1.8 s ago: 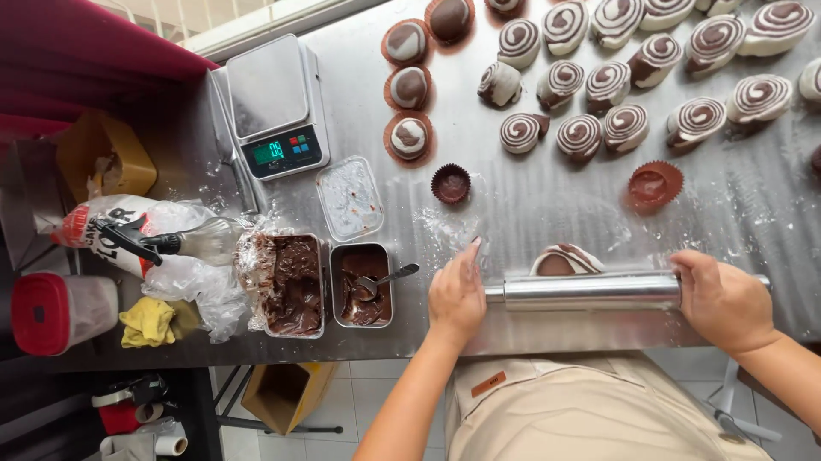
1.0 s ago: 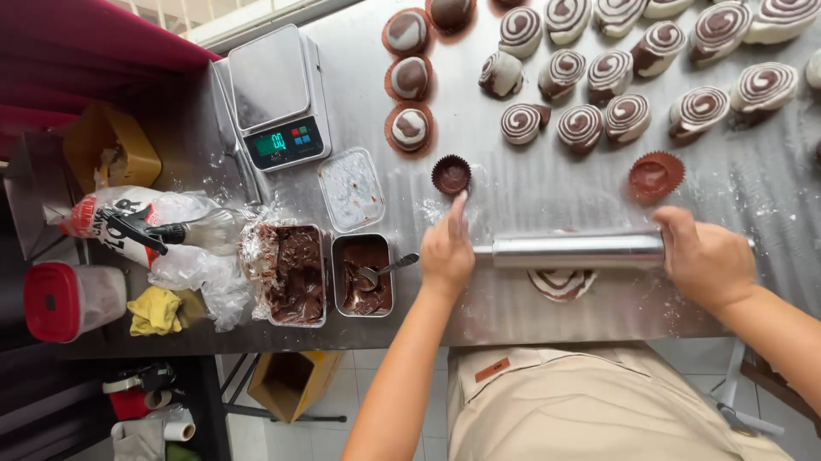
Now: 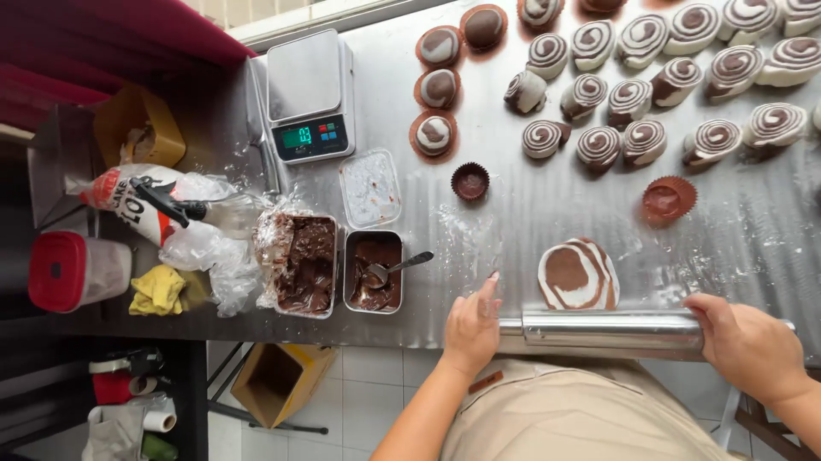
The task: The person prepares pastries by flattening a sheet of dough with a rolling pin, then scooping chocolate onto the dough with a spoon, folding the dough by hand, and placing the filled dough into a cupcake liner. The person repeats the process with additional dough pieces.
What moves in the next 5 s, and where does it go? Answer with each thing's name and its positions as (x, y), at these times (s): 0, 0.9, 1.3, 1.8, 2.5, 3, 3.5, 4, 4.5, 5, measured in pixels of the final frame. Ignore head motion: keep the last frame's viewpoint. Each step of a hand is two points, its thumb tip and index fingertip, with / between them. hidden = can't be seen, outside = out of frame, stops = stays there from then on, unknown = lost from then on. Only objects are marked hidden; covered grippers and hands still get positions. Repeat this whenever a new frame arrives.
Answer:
steel rolling pin: (618, 329) (630, 331) (643, 225) (513, 188) stops
brown and white swirled dough piece: (577, 275) (577, 275) (585, 284) (614, 274) (553, 283) (569, 273) stops
metal spoon: (395, 266) (395, 266) (395, 266) (395, 266) (395, 266) (395, 266) (344, 280) (306, 291) (321, 280) (309, 289)
left hand: (498, 299)/(494, 271) (501, 297)/(498, 281) (575, 264)/(570, 224) (612, 307)/(626, 282) (519, 319)/(493, 282) (429, 331)/(417, 309) (275, 330)/(231, 316) (294, 315)/(249, 296) stops
right hand: (695, 308)/(696, 294) (715, 316)/(720, 304) (740, 230)/(753, 213) (626, 301)/(630, 262) (571, 278)/(558, 250) (479, 296)/(481, 256) (352, 294)/(346, 292) (300, 292)/(299, 292) (334, 263)/(331, 270) (311, 284)/(310, 288)

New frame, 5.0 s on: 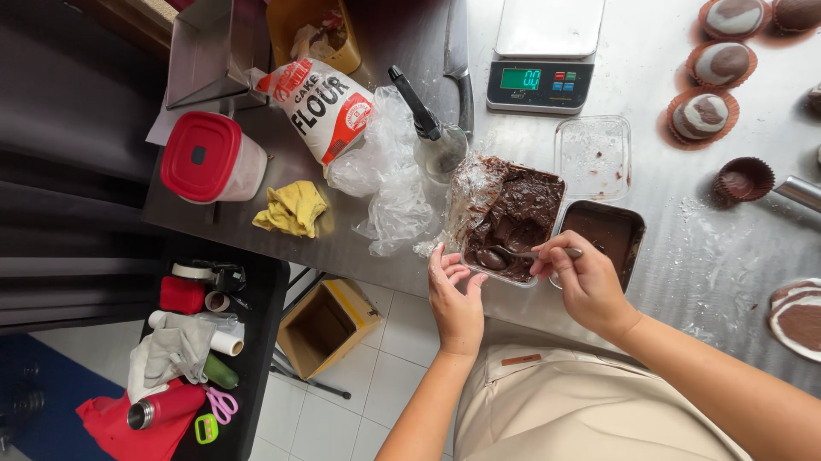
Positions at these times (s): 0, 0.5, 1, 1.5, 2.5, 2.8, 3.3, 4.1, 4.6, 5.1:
metal spoon: (526, 255) (571, 244) (527, 259) (622, 249) outside outside outside (636, 244) (614, 267) outside
left hand: (483, 275)/(442, 244) (477, 279)/(443, 250) (461, 285)/(437, 254) (501, 292)/(475, 265) outside outside outside (605, 313)/(580, 276) (592, 304)/(558, 266) (812, 398)/outside
right hand: (552, 251)/(540, 255) (627, 224)/(604, 234) (537, 257)/(536, 255) (691, 230)/(679, 235) outside outside outside (670, 273)/(664, 266) (646, 273)/(638, 271) outside

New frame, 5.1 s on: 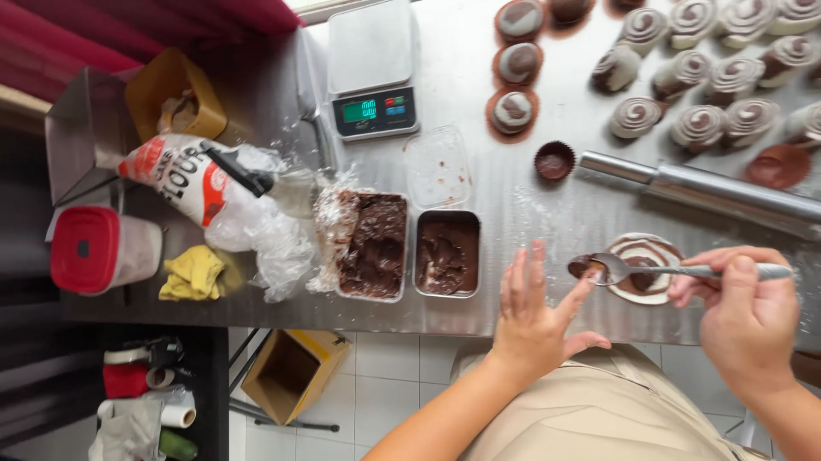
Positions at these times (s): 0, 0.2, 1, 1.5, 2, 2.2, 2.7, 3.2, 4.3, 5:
brown and white swirled dough piece: (643, 268) (643, 268) (643, 268) (643, 268) (643, 268) (643, 268) (643, 268) (643, 268) (655, 260) (662, 268)
metal spoon: (670, 269) (750, 285) (771, 275) (801, 270) (673, 245) (585, 230) (459, 242) (487, 242) stops
left hand: (609, 341)/(594, 273) (660, 339)/(664, 277) (653, 328)/(662, 286) (653, 331)/(655, 287) (613, 329)/(590, 268) (538, 330)/(508, 294) (455, 330)/(451, 309) (613, 292)/(589, 242) (672, 276)/(624, 250) (662, 259)/(650, 227)
right hand: (737, 258)/(719, 274) outside/(802, 293) outside outside (755, 224)/(736, 230) (647, 205)/(631, 211) (465, 221)/(463, 223) (715, 269)/(727, 263) (677, 292)/(687, 277) (700, 283)/(689, 272)

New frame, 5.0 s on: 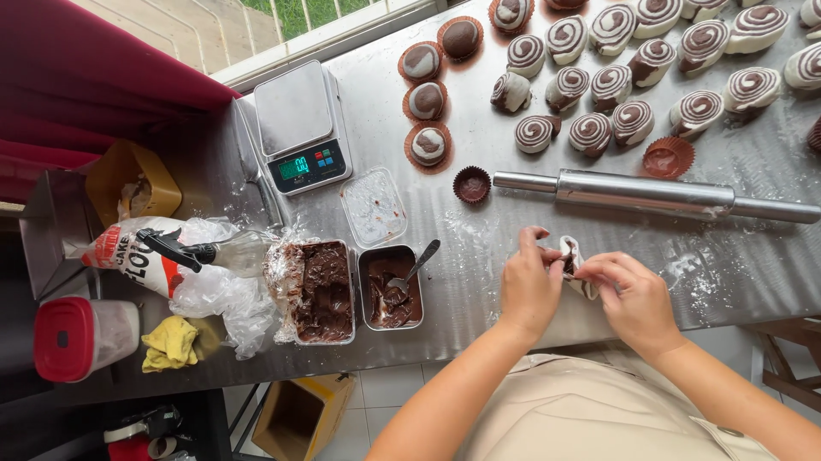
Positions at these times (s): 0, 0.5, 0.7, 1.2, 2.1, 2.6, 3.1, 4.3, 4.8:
left hand: (559, 261)/(543, 233) (569, 276)/(555, 237) (564, 272)/(551, 241) (573, 275)/(551, 243) (548, 252)/(531, 231) (564, 263)/(558, 234) (567, 262)/(558, 236) (566, 269)/(571, 241) (564, 276)/(558, 253)
right hand: (594, 278)/(583, 269) (585, 270)/(604, 256) (586, 266)/(596, 251) (580, 267)/(572, 256) (581, 274)/(575, 247) (589, 270)/(579, 262) (578, 263)/(576, 250) (578, 275)/(575, 252) (589, 276)/(573, 258)

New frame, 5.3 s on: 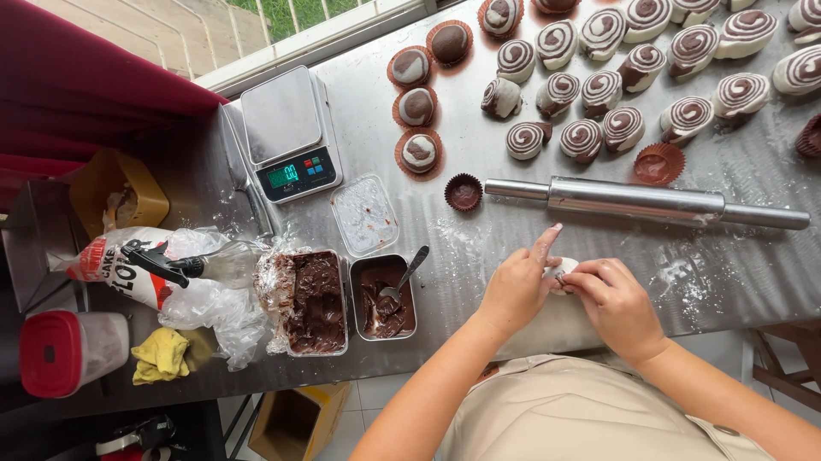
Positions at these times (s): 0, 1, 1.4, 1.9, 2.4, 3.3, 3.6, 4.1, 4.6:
brown and white swirled dough piece: (564, 273) (568, 280) (565, 274) (569, 283) (568, 282) (595, 293) (602, 310) (623, 303) (640, 342)
left hand: (555, 281)/(556, 229) (558, 277)/(552, 242) (562, 283)/(539, 249) (560, 280)/(563, 253) (557, 288)/(541, 240) (552, 255)/(561, 236) (570, 263)/(569, 245) (590, 275)/(577, 237) (598, 308)/(573, 267)
right hand: (572, 290)/(569, 276) (578, 278)/(572, 265) (567, 299)/(574, 271) (583, 290)/(578, 281) (576, 293)/(571, 273) (628, 300)/(610, 273) (643, 328)/(612, 295) (677, 319)/(644, 291) (682, 361)/(653, 339)

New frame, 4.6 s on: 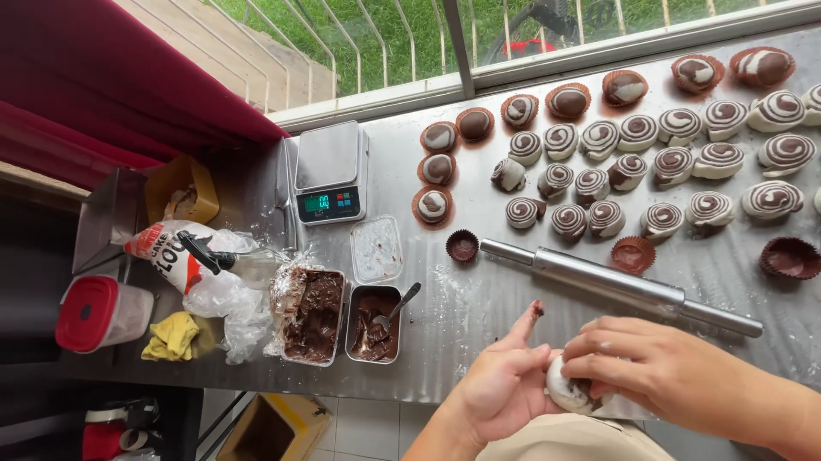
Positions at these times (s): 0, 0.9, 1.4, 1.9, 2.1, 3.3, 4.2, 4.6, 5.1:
brown and white swirled dough piece: (572, 383) (517, 337) (500, 327) (513, 321) (521, 319) (534, 330) stops
reddish-brown cupcake liner: (632, 255) (632, 255) (632, 255) (619, 253) hidden hidden hidden (552, 335) (550, 331)
left hand: (543, 348)/(537, 314) (492, 323)/(510, 288) (472, 311)/(490, 291) (485, 302)/(506, 291) (490, 299)/(514, 288) (511, 322)/(512, 294) (510, 320)/(513, 297) (520, 319)/(507, 292) (545, 342)/(524, 293)
right hand: (597, 401)/(573, 374) (536, 346)/(515, 328) (679, 255)/(678, 237) (635, 283)/(622, 267) (569, 351)/(554, 338) (546, 337)/(542, 328) (555, 326)/(549, 312) (552, 339)/(557, 319) (545, 349)/(552, 286)

